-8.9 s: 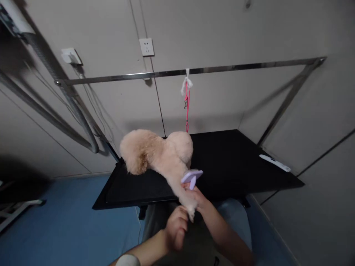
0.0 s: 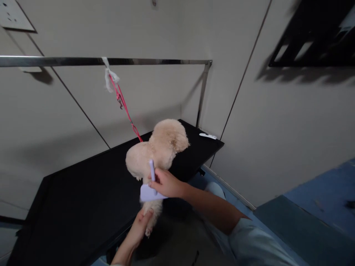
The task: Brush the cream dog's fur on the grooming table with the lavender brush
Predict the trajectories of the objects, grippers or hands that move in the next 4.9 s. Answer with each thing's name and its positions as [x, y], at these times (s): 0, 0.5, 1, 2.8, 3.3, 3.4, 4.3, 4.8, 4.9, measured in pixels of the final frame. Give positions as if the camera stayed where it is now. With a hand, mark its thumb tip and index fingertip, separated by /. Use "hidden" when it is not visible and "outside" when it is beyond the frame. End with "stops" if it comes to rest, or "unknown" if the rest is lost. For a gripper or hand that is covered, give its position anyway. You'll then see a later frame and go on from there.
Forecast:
lavender slicker brush: [153, 187] [167, 160] [168, 167] [169, 162] [145, 172] [144, 159] [164, 180] [172, 174] [164, 195]
left hand: [153, 207]/[153, 209] [146, 210]/[147, 220] [149, 208]/[148, 218] unknown
right hand: [154, 171]/[154, 167] [162, 165]/[164, 162] [165, 171]/[167, 168] [163, 170]/[164, 168] [144, 176]/[146, 172] [142, 174]/[145, 171] [163, 181]/[166, 178] [167, 181]/[169, 178] [165, 185]/[166, 180]

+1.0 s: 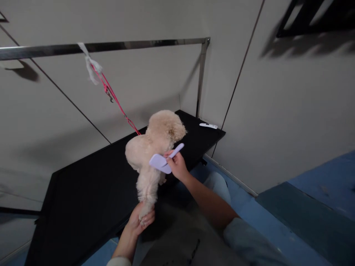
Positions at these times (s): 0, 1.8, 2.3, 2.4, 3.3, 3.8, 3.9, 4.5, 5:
lavender slicker brush: [165, 161] [165, 156] [141, 167] [139, 154] [161, 175] [168, 168] [161, 189] [158, 189] [169, 165]
right hand: [162, 165]/[164, 162] [159, 164]/[161, 162] [140, 171]/[142, 167] [138, 169]/[141, 166] [159, 175]/[162, 172] [164, 175]/[166, 172] [161, 179]/[163, 174] [158, 176]/[160, 171] [163, 174]/[164, 170]

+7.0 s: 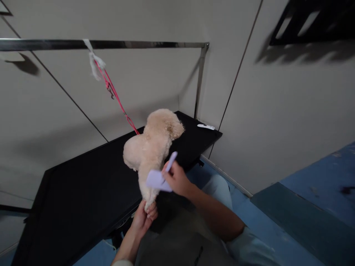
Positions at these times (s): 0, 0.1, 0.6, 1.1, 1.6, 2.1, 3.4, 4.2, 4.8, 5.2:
lavender slicker brush: [161, 177] [158, 181] [162, 186] [162, 186] [150, 164] [159, 164] [157, 170] [172, 150] [171, 154] [167, 187]
left hand: [149, 195]/[149, 203] [149, 195]/[149, 203] [153, 194]/[153, 199] [164, 201]/[161, 206] [166, 200]/[166, 206] [160, 204]/[162, 208] [140, 210]/[136, 226] [143, 202]/[136, 223] [143, 198]/[137, 218] [162, 186]/[159, 183]
right hand: [162, 170]/[164, 167] [160, 170]/[162, 167] [165, 168]/[167, 165] [160, 171]/[165, 168] [149, 173]/[152, 170] [154, 175]/[157, 173] [161, 155]/[162, 152] [168, 155]/[169, 156] [172, 151]/[172, 153] [158, 190]/[164, 190]

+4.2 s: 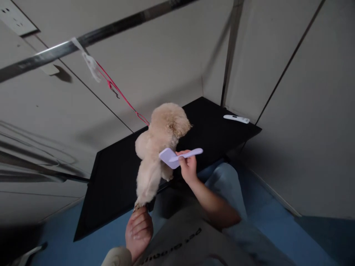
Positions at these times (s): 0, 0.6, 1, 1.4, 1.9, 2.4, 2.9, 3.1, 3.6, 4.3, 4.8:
lavender slicker brush: [175, 157] [176, 160] [167, 198] [159, 207] [142, 226] [145, 204] [163, 169] [153, 161] [159, 169] [161, 163] [158, 149]
cream fluffy dog: [158, 145] [157, 146] [159, 149] [160, 149] [158, 148] [159, 146] [161, 145] [160, 144] [159, 152] [155, 159] [149, 165]
left hand: [142, 206]/[135, 223] [141, 204]/[134, 221] [161, 197]/[160, 191] [140, 178]/[142, 169] [125, 168]/[127, 163] [121, 163]/[124, 158] [130, 157]/[133, 152] [132, 155]/[134, 149] [143, 147]/[138, 151] [153, 141]/[141, 147] [158, 133]/[146, 139]
right hand: [169, 165]/[172, 163] [177, 158]/[177, 159] [156, 199]/[162, 200] unknown

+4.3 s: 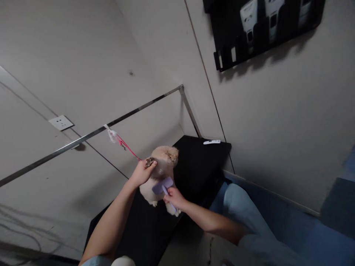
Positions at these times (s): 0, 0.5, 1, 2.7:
lavender slicker brush: [165, 189] [160, 178] [162, 192] [162, 189]
left hand: [157, 162]/[150, 169] [159, 157]/[152, 164] [160, 153]/[158, 161] [172, 148]/[170, 156]

